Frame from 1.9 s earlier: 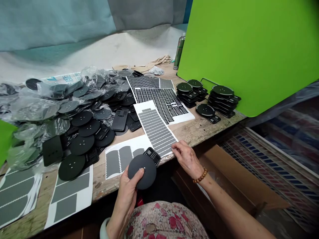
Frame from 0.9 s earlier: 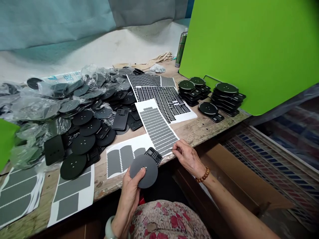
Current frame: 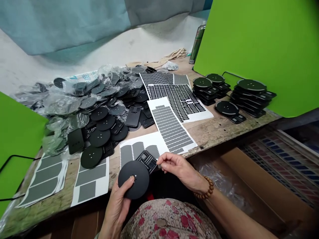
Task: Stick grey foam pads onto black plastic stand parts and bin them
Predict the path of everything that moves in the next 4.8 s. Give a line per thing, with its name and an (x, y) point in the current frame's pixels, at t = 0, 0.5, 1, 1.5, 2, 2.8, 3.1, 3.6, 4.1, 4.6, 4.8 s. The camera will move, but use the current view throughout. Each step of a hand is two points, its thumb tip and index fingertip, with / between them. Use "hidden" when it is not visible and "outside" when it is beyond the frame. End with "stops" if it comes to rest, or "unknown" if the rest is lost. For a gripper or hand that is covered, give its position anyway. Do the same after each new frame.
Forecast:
black plastic stand part with round disc: (137, 177) (137, 178) (138, 179) (138, 178) (138, 178) (131, 178) (134, 179) (136, 180) (137, 168) (123, 166) (131, 162)
left hand: (133, 174)/(129, 167) (134, 177)/(130, 168) (135, 176)/(131, 168) (136, 175)/(131, 167) (136, 177)/(131, 167) (128, 175)/(123, 167) (132, 176)/(126, 168) (134, 178)/(130, 170) (128, 173)/(127, 162) (117, 159)/(115, 153) (128, 152)/(126, 147)
right hand: (161, 164)/(158, 164) (158, 163)/(157, 160) (157, 163)/(155, 162) (156, 161)/(155, 159) (155, 162)/(153, 164) (161, 169)/(151, 155) (153, 163)/(150, 153) (152, 167)/(149, 160) (149, 166)/(156, 161) (158, 154)/(157, 154) (158, 146)/(155, 147)

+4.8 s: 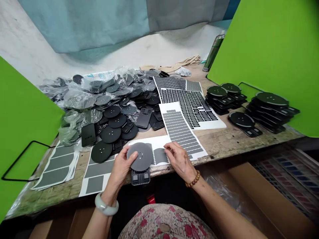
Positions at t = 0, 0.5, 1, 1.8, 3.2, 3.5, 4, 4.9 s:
curved grey foam strip: (159, 149) (156, 147) (155, 144) (155, 144) (135, 155) (133, 155) (132, 154) (130, 148)
left hand: (138, 152)/(135, 146) (138, 160)/(134, 152) (143, 173)/(145, 164) (142, 168)/(143, 162) (127, 156)/(129, 159) (126, 157)/(128, 158) (126, 158)/(128, 156) (130, 174)/(131, 169)
right hand: (167, 149)/(164, 150) (156, 149)/(154, 152) (156, 149)/(155, 151) (157, 150)/(156, 151) (141, 154)/(144, 154) (138, 156)/(143, 157) (137, 152)/(142, 157) (133, 147)/(137, 147)

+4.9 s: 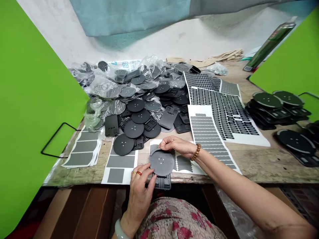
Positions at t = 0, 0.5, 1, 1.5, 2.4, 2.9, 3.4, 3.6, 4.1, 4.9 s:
left hand: (152, 175)/(155, 171) (152, 175)/(154, 171) (152, 175)/(155, 172) (159, 174)/(158, 166) (162, 172)/(158, 163) (161, 171)/(158, 163) (161, 171)/(158, 163) (161, 171)/(158, 162) (161, 171)/(158, 162) (154, 154)/(152, 148)
right hand: (160, 149)/(164, 150) (160, 150)/(161, 150) (160, 150)/(161, 150) (161, 150)/(161, 150) (161, 148)/(161, 150) (161, 148)/(160, 149) (162, 147)/(160, 148) (162, 147)/(161, 148) (161, 147)/(160, 148) (166, 143)/(166, 147)

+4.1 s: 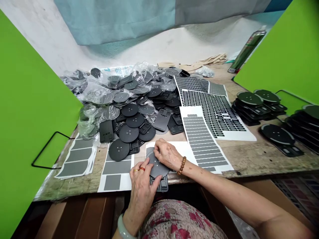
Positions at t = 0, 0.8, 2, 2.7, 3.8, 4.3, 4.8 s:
curved grey foam strip: hidden hidden (180, 156) (180, 156) (155, 152) (151, 152) (150, 152)
left hand: (158, 174)/(154, 165) (150, 157)/(148, 151) (152, 170)/(144, 173) (190, 189)/(189, 167) (150, 180)/(152, 174) (145, 178)/(145, 166) (144, 175)/(143, 165)
right hand: (156, 150)/(155, 151) (161, 145)/(162, 149) (188, 158)/(187, 160) (188, 157)/(187, 159) (162, 150)/(164, 152) (155, 150)/(158, 152) (156, 151)/(157, 153)

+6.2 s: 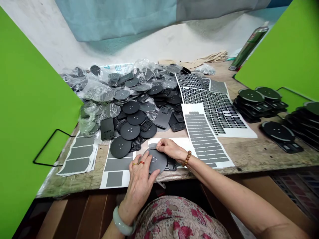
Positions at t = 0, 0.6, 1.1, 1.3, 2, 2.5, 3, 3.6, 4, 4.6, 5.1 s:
black plastic stand part with round disc: (158, 161) (158, 161) (158, 161) (158, 161) (158, 161) (158, 160) (158, 160) (158, 160) (158, 160) (157, 161) (152, 148)
left hand: (156, 168)/(152, 156) (156, 169)/(153, 158) (156, 169)/(153, 157) (156, 168)/(152, 156) (157, 166)/(153, 154) (160, 164)/(155, 151) (159, 163)/(155, 151) (159, 164)/(155, 151) (159, 163)/(156, 151) (156, 150)/(152, 152) (149, 151)/(143, 156)
right hand: (157, 149)/(158, 150) (156, 148)/(160, 151) (157, 149)/(158, 150) (157, 149)/(158, 150) (159, 147)/(158, 150) (160, 146)/(158, 149) (159, 147)/(160, 150) (159, 147)/(158, 147) (159, 146)/(158, 147) (192, 153)/(190, 154) (190, 155)/(188, 156)

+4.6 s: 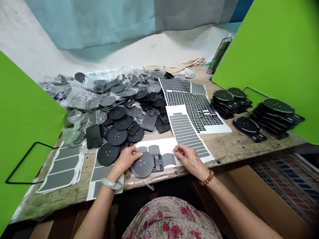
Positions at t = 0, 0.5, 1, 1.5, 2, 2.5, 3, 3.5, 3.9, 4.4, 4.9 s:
black plastic stand part with round disc: (146, 164) (139, 152) (145, 160) stops
curved grey foam strip: (168, 154) (168, 154) (168, 154) (167, 154) (167, 150) (152, 148) (146, 150) stops
left hand: (144, 153)/(140, 155) (135, 154)/(130, 160) (140, 171)/(133, 169) (179, 187)/(176, 165) (182, 183)/(176, 161) (153, 178)/(153, 167) (130, 162)/(131, 158) (131, 161)/(133, 155) (132, 161)/(134, 155) (133, 162)/(137, 153) (139, 161)/(139, 152)
right hand: (176, 152)/(175, 154) (175, 154)/(174, 156) (175, 154)/(174, 155) (175, 154)/(173, 155) (174, 149)/(174, 152) (157, 147)/(160, 149) (151, 150)/(154, 152) stops

